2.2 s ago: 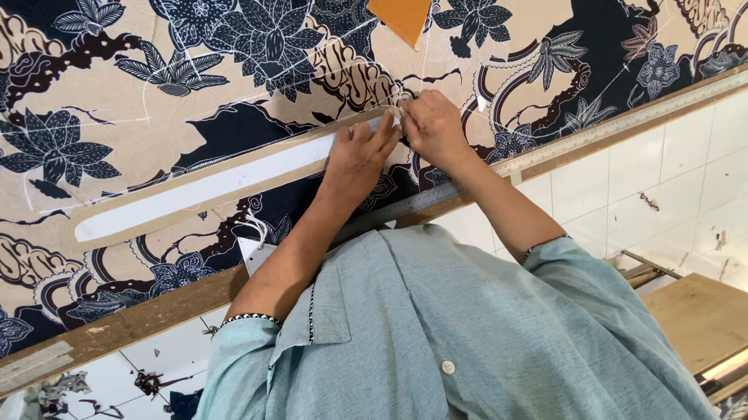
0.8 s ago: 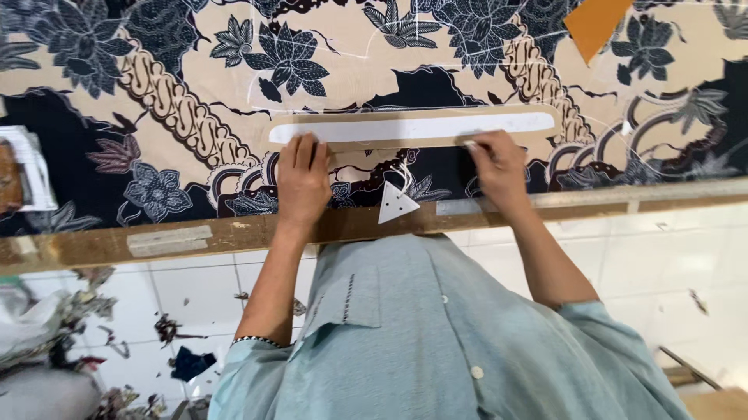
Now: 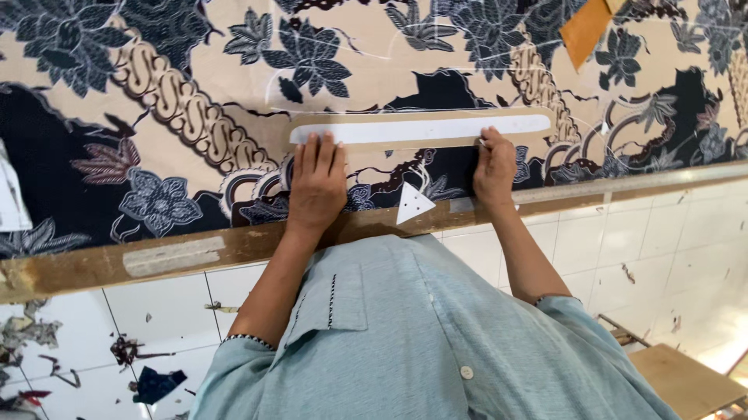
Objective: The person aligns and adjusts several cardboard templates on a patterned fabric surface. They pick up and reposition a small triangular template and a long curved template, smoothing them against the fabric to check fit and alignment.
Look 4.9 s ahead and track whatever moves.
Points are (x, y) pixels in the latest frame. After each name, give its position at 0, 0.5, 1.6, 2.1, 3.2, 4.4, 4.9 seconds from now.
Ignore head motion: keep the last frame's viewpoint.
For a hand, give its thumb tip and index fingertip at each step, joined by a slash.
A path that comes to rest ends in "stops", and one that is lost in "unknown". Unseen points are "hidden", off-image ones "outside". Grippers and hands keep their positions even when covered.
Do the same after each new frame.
long curved white and tan cardboard template: (421, 129) (417, 132) (412, 134) (408, 132) (415, 132) (435, 131) (438, 130)
small white tailor's chalk: (483, 141) hidden (287, 140) hidden hidden hidden hidden
left hand: (341, 166)/(338, 145) (342, 168)/(340, 146) (348, 175)/(345, 145) (334, 167)/(337, 146) (342, 115)/(326, 134) (367, 150)/(389, 135) (363, 152)/(396, 136)
right hand: (484, 144)/(485, 139) (385, 129)/(380, 122) (299, 134)/(284, 126) (363, 120)/(355, 114) (310, 172)/(297, 161) (393, 162)/(387, 156) (482, 154)/(474, 146)

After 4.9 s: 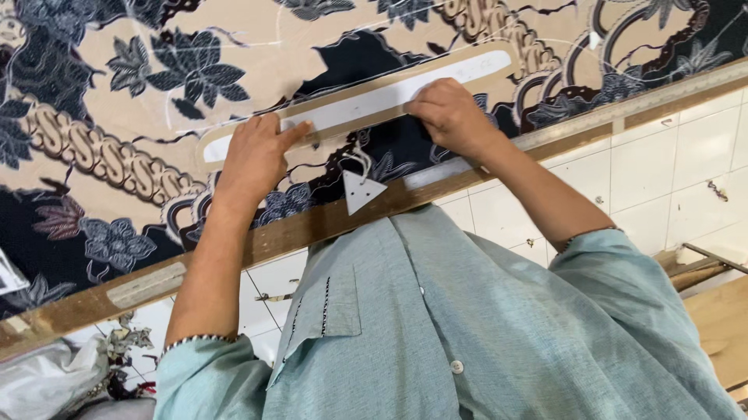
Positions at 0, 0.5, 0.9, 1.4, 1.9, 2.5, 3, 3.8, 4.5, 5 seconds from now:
long curved white and tan cardboard template: (358, 106) (364, 109) (365, 106) (365, 107) (361, 107) (370, 108) (372, 103) (342, 99) (451, 11) (267, 130)
small white triangular template: (361, 191) (361, 191) (361, 191) (361, 191) (361, 191) (361, 191) (361, 191) (361, 191) (363, 192) (357, 227)
left hand: (278, 152)/(310, 126) (383, 112)/(400, 91) (382, 109)/(400, 92) (382, 106)/(403, 88) (376, 110)/(417, 90) (434, 107)/(465, 81) (423, 113)/(449, 76) (404, 118)/(423, 94) (378, 220)/(371, 211) (385, 256)/(383, 251)
right hand: (423, 117)/(408, 112) (419, 118)/(413, 111) (419, 118)/(413, 112) (409, 123)/(401, 119) (460, 100)/(450, 97) (481, 104)/(470, 98) (594, 43)/(584, 41) (498, 114)/(488, 105) (502, 83)/(505, 79) (376, 182)/(376, 180)

